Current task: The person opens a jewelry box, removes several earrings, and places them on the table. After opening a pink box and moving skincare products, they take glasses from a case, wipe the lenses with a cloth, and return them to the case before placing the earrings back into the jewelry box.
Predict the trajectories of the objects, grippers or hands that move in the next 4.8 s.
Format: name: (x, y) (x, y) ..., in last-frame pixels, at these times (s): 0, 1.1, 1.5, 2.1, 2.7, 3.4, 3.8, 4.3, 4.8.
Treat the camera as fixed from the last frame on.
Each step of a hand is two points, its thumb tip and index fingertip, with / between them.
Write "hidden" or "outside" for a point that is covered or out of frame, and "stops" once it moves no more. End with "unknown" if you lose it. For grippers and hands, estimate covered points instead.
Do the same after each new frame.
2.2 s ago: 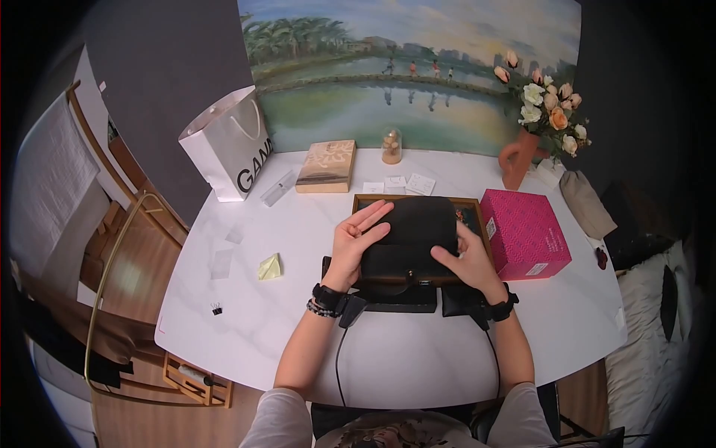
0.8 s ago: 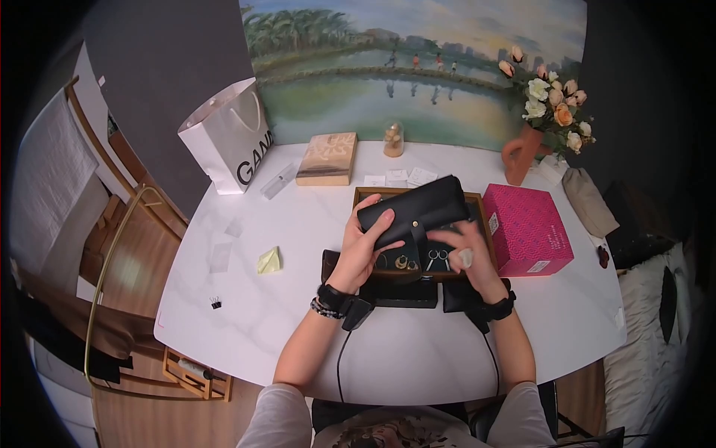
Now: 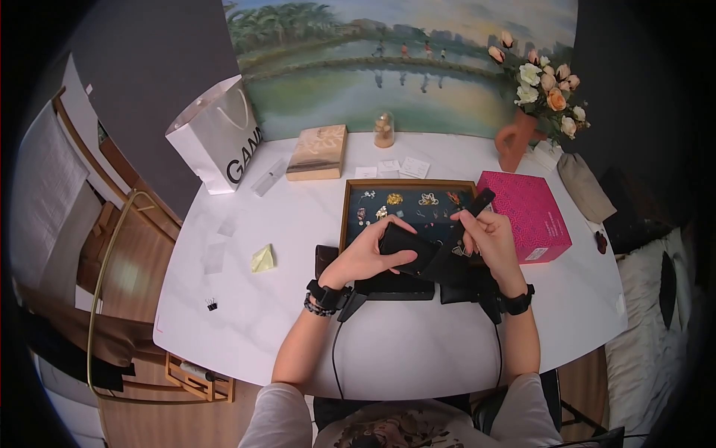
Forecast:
black leather glasses pouch with strap: (425, 255) (430, 259) (409, 216) (411, 220) (407, 219) (401, 219) (342, 188) (314, 194) (309, 197)
left hand: (415, 256)/(412, 236) (415, 250)/(410, 234) (393, 213)/(383, 202) (395, 215)/(386, 203) (383, 208)/(376, 198) (378, 207)/(374, 197) (320, 186)/(318, 184) (295, 189)/(292, 195) (322, 235)/(315, 210)
right hand: (462, 213)/(452, 223) (456, 224)/(453, 210) (424, 242)/(425, 235) (419, 250)/(418, 238) (419, 252)/(409, 233) (419, 255)/(409, 239) (427, 244)/(425, 228) (452, 258)/(453, 250) (469, 300)/(482, 265)

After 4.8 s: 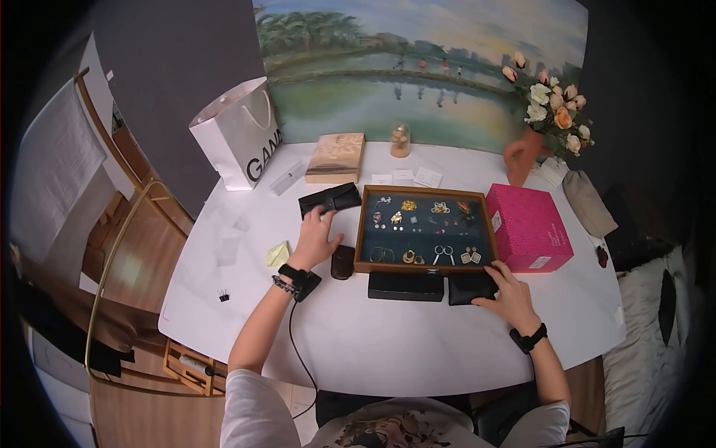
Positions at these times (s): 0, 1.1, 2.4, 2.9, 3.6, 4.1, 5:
black leather glasses pouch with strap: (471, 289) (446, 286) (324, 215) stops
long black hard glasses case: (405, 287) (405, 287) (397, 288) (363, 320) (305, 260) (312, 249) (316, 245)
small dark brown case: (342, 262) (306, 249) (282, 238) stops
pale yellow cleaning cloth: (277, 254) (277, 254) (277, 254) (277, 254) (269, 262) (263, 235) (270, 230)
left hand: (341, 234)/(335, 210) (314, 266)/(315, 236) (291, 253)/(283, 224) (290, 259)/(284, 228) (264, 264)/(266, 260) (257, 235)/(259, 236) (269, 230)/(273, 230)
right hand: (476, 301)/(490, 269) (463, 314)/(467, 272) (402, 308)/(400, 282) (360, 295)/(360, 276) (311, 273)/(321, 253) (320, 258)/(319, 241) (324, 255)/(318, 241)

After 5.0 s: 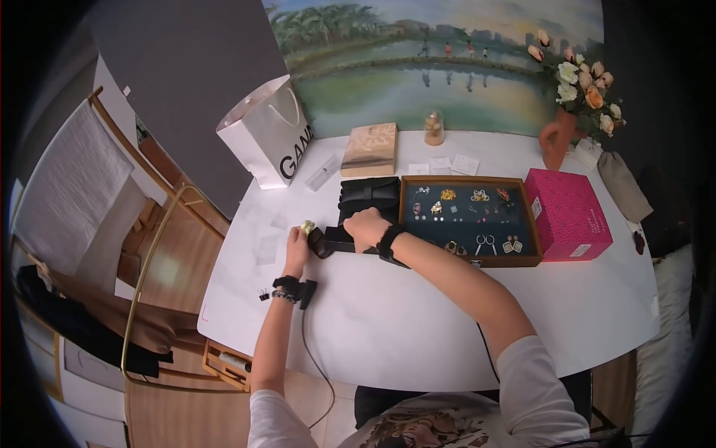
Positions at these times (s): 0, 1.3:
long black hard glasses case: (356, 241) (374, 239)
pale yellow cleaning cloth: (308, 227) (408, 185)
left hand: (307, 227)/(311, 227) (394, 204)/(399, 200)
right hand: (364, 250)/(357, 236) (390, 191)/(398, 176)

